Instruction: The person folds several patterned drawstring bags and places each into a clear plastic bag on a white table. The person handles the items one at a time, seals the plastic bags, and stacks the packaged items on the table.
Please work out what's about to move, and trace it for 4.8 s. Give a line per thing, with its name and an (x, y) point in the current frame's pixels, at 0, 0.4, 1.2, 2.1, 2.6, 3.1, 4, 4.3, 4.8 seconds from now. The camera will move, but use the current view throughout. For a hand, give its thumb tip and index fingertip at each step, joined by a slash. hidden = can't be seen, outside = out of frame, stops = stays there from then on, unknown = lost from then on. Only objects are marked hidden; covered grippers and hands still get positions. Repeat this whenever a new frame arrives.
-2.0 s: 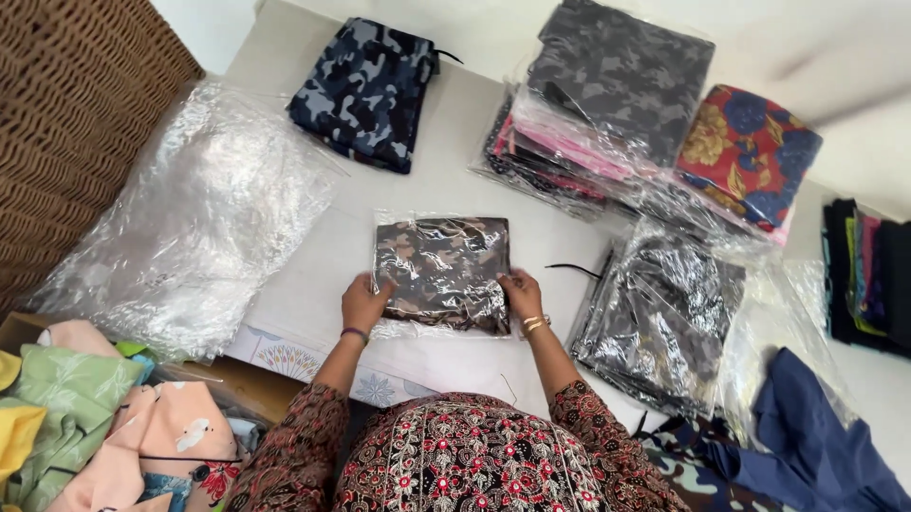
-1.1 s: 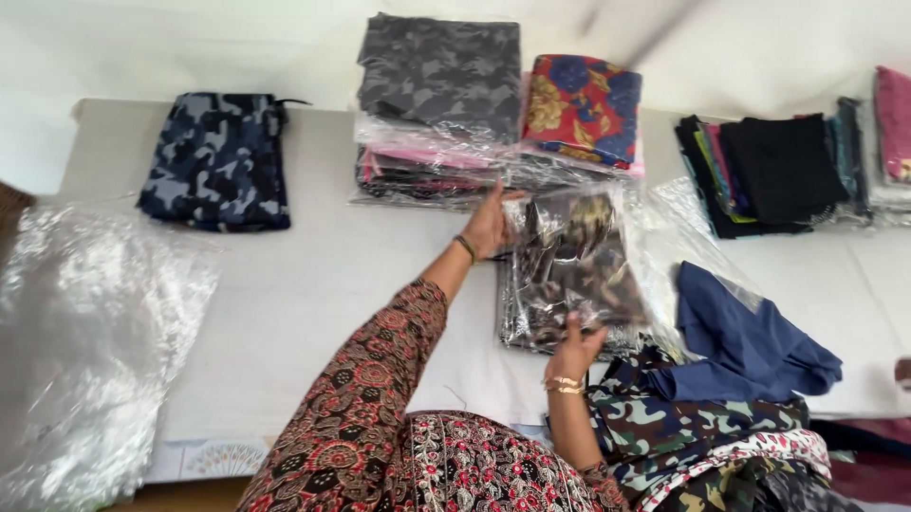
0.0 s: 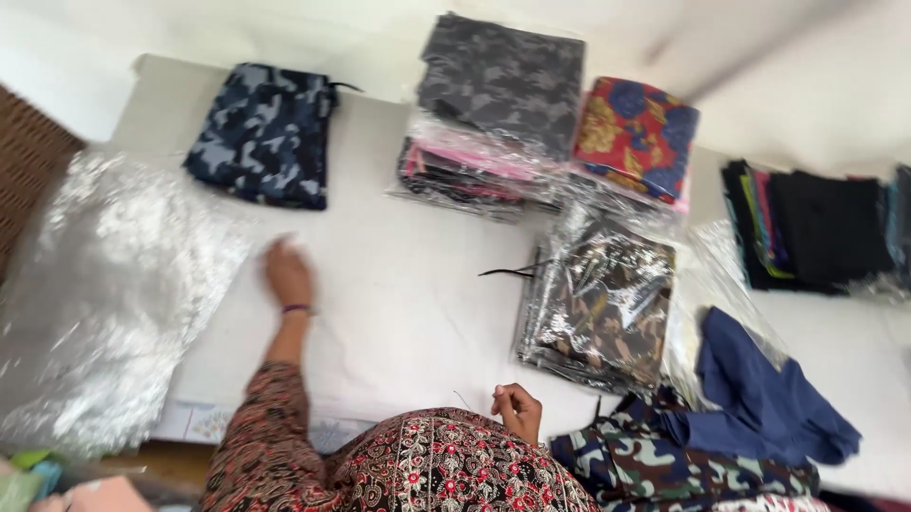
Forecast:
clear plastic bag: hidden (176, 256) (357, 284) (403, 209) (383, 289) stops
blue camouflage drawstring cloth: (265, 135) (265, 135) (265, 135) (265, 135) (277, 128) (263, 136) (373, 260) (374, 267) (389, 286)
left hand: (293, 250)/(287, 235) (162, 291)/(150, 310) (371, 364)/(366, 334) (297, 246)/(302, 230) (294, 169)/(295, 186) (269, 147)/(272, 144) (342, 222)/(324, 220) (360, 301)/(337, 302) (356, 317)/(338, 318)
right hand: (500, 388)/(493, 398) (462, 368)/(461, 374) (451, 270)/(455, 258) (444, 307)/(448, 307) (380, 362)/(389, 384) (395, 317)/(393, 308) (414, 270)/(417, 258) (410, 295)/(430, 245) (420, 307)/(426, 268)

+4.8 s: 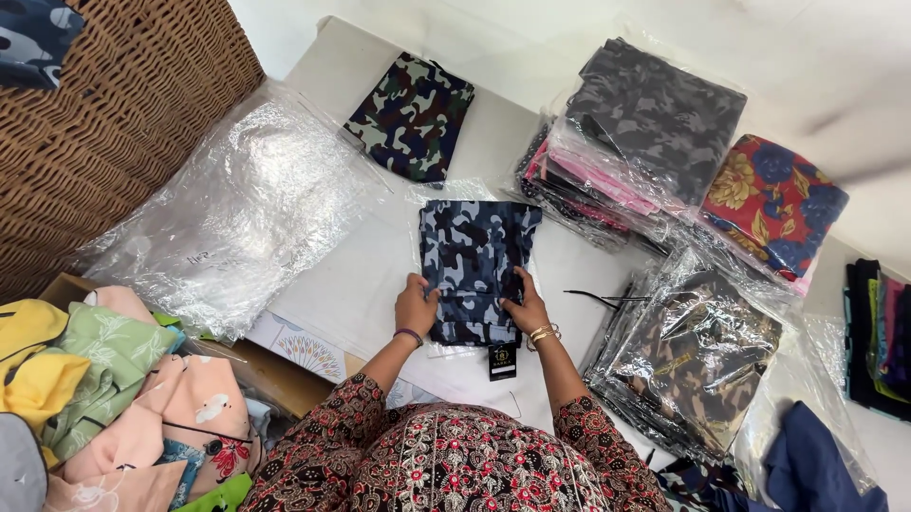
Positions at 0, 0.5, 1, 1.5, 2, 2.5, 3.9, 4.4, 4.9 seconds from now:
clear plastic bag: (470, 282) (470, 282) (470, 282) (468, 255) (459, 175) (439, 162) (492, 213) (491, 211) (480, 223)
blue camouflage drawstring cloth: (477, 272) (480, 283) (488, 281) (559, 282) (577, 277) (573, 279) (522, 290) (513, 284) (486, 260)
left hand: (439, 291)/(423, 286) (453, 315)/(432, 293) (478, 321)/(462, 279) (470, 343)/(471, 323) (430, 200)/(424, 201) (472, 236)/(458, 232) (519, 287)/(535, 268) (460, 276)/(477, 248) (441, 305)/(446, 269)
right hand: (499, 301)/(515, 267) (502, 311)/(513, 268) (474, 287)/(489, 283) (549, 268)/(566, 265) (569, 271)/(580, 267) (558, 277)/(573, 276) (520, 287)/(518, 278) (511, 277)/(515, 267) (494, 287)/(504, 263)

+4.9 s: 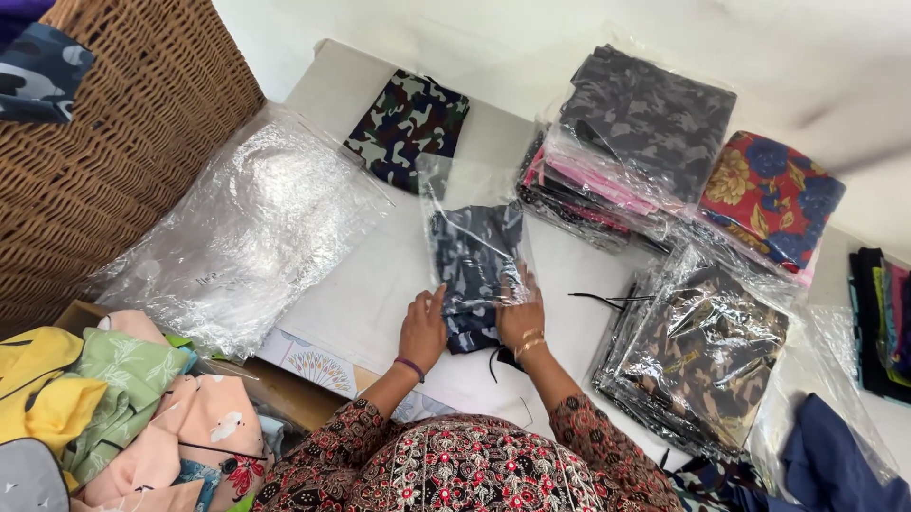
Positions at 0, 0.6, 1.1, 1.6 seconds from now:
clear plastic bag: (474, 236) (460, 237) (446, 277) (448, 273)
blue camouflage drawstring cloth: (478, 273) (466, 251) (457, 295) (461, 293)
left hand: (438, 320)/(441, 283) (422, 312)/(411, 277) (448, 377)/(436, 340) (482, 331)/(490, 299)
right hand: (491, 299)/(499, 275) (448, 285)/(450, 257) (464, 349)/(455, 324) (454, 299)/(448, 276)

